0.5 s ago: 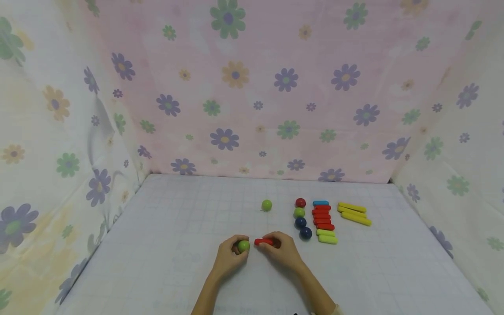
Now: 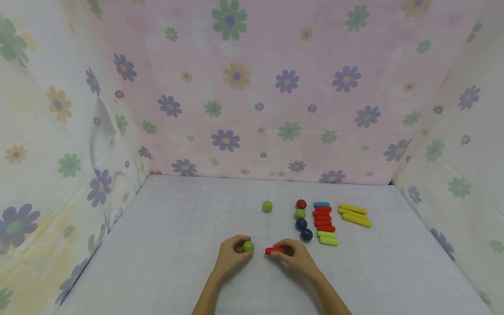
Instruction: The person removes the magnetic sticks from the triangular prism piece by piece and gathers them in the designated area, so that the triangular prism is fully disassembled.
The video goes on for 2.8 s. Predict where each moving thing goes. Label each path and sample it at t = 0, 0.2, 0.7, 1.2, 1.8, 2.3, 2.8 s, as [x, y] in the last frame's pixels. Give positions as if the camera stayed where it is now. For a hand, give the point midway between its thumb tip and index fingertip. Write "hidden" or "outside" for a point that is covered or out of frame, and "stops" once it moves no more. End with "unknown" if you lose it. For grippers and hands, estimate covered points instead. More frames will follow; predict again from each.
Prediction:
green magnetic ball: [248, 247] [252, 243] [260, 226] [266, 216] stops
red magnetic stick: [275, 251] [280, 255] [305, 256] [336, 245] [343, 250] [337, 251] [334, 249]
left hand: [256, 247] [260, 242] [268, 226] [272, 217] stops
right hand: [277, 252] [282, 256] [309, 257] [340, 245] [348, 250] [343, 252] [342, 250]

